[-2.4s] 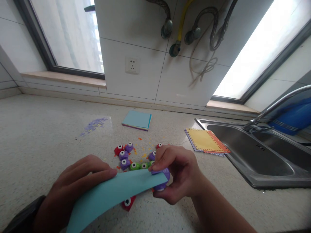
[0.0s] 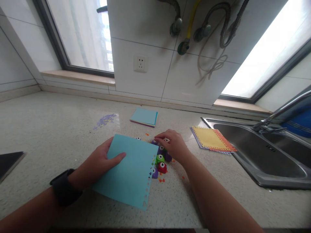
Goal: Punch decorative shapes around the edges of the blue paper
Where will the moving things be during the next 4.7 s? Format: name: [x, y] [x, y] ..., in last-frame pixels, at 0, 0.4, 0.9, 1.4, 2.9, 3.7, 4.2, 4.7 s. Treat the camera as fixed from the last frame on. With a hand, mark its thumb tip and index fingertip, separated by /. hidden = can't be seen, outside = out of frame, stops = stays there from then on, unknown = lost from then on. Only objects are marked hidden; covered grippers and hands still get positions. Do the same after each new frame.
light blue paper sheet: [129, 170] [128, 169] [112, 138] [109, 133] [124, 148] [131, 156] [131, 157] [130, 159]
purple craft punch: [155, 173] [155, 173] [155, 173] [155, 173] [163, 130] [175, 136] [171, 142] [170, 143]
green craft punch: [153, 159] [153, 159] [153, 159] [153, 160] [156, 148] stops
left hand: [127, 150]/[126, 142] [126, 150]/[125, 142] [109, 136]/[108, 131] [106, 135]/[104, 126] [119, 145]/[119, 143] [116, 155]/[119, 151] unknown
right hand: [155, 139]/[154, 140] [157, 138]/[154, 139] [162, 134]/[158, 132] [155, 181]/[151, 161] [166, 130]/[167, 128] [170, 145]/[175, 130] [168, 153]/[170, 135] [168, 153]/[169, 135]

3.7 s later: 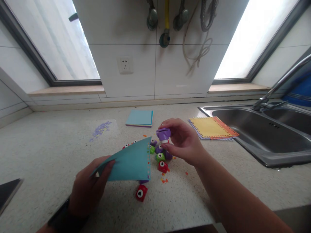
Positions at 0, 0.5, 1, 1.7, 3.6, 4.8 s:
purple craft punch: [164, 135] [161, 143] [161, 143] [158, 143] [158, 143] [155, 140]
right hand: [161, 145]/[164, 129] [161, 154]/[159, 135] [162, 154]/[159, 136] [157, 153]/[154, 137] [157, 151]/[155, 138] [153, 139]/[151, 138]

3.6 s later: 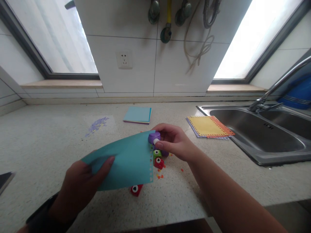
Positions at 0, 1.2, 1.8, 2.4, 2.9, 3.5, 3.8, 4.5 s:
purple craft punch: [155, 138] [152, 136] [149, 139] [148, 140] stops
left hand: [113, 157]/[108, 165] [116, 154]/[115, 156] stops
right hand: [154, 146]/[152, 134] [150, 135]/[148, 134] [147, 138]/[147, 138] [147, 139]/[148, 141] stops

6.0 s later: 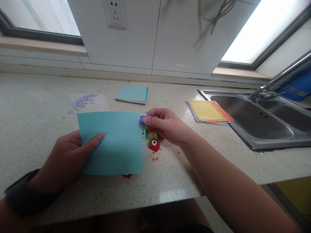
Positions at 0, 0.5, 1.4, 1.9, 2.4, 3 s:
left hand: [105, 135]/[102, 138] [106, 135]/[103, 138] [103, 140]/[102, 139] [104, 141]/[100, 142] [104, 140]/[101, 140] [102, 139]/[100, 139]
right hand: [143, 121]/[145, 122] [143, 120]/[146, 122] [144, 124]/[151, 118] [145, 122]/[151, 119] stops

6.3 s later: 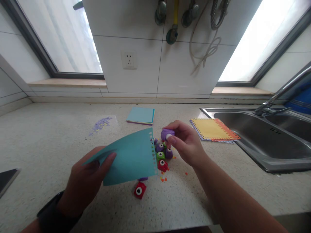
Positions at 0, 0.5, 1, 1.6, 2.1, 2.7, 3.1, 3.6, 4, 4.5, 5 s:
light blue paper sheet: [127, 157] [124, 163] [127, 170] [129, 175] [128, 142] [120, 140] [119, 145] [109, 136] [111, 135] [101, 131] [102, 131]
purple craft punch: [167, 135] [157, 142] hidden hidden [152, 157] stops
left hand: [114, 156]/[113, 157] [116, 153]/[115, 146] [120, 158]/[120, 148] [122, 162]/[124, 149] [104, 148]/[109, 154] [119, 157]/[119, 164] [120, 157]/[119, 155] [116, 149]/[114, 153] [116, 149]/[114, 158] [109, 145]/[112, 152] [110, 145]/[113, 152]
right hand: [164, 139]/[166, 133] [153, 145]/[154, 143] [151, 157]/[157, 158] [149, 149]/[147, 151] [154, 136]/[154, 139] [148, 143]/[148, 143] [148, 144]/[147, 142] [142, 169]/[144, 166] [140, 158]/[139, 155] [148, 147]/[143, 147] [151, 146]/[147, 144]

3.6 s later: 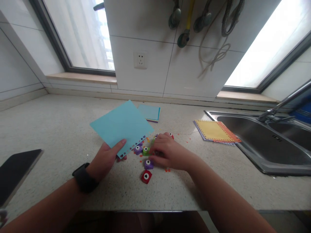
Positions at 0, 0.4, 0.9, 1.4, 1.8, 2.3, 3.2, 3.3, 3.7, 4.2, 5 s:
light blue paper sheet: [121, 127] [123, 127] [115, 123] [116, 123] [116, 123] [117, 123] [117, 124] [118, 124] [120, 125] [130, 130] [136, 148]
green craft punch: [146, 151] [146, 151] [146, 151] [146, 151] [146, 151] [146, 151] [147, 151] [148, 147] [146, 145] [156, 143] [171, 126]
left hand: [127, 140]/[125, 144] [128, 139]/[125, 147] [123, 136]/[123, 142] [123, 136]/[124, 142] [123, 136]/[125, 142] [124, 136]/[123, 144] [124, 137]/[127, 141] [123, 137]/[124, 143] [123, 137]/[123, 143] [109, 131]/[123, 134] [128, 144]/[128, 146]
right hand: [150, 158]/[152, 157] [148, 149]/[147, 147] [156, 140]/[151, 140] [157, 140]/[154, 138] [154, 140]/[153, 140] [156, 136]/[156, 134] [147, 155]/[147, 149] [148, 149]/[149, 144] [145, 148]/[143, 135] [153, 148]/[147, 140] [168, 131]/[165, 122]

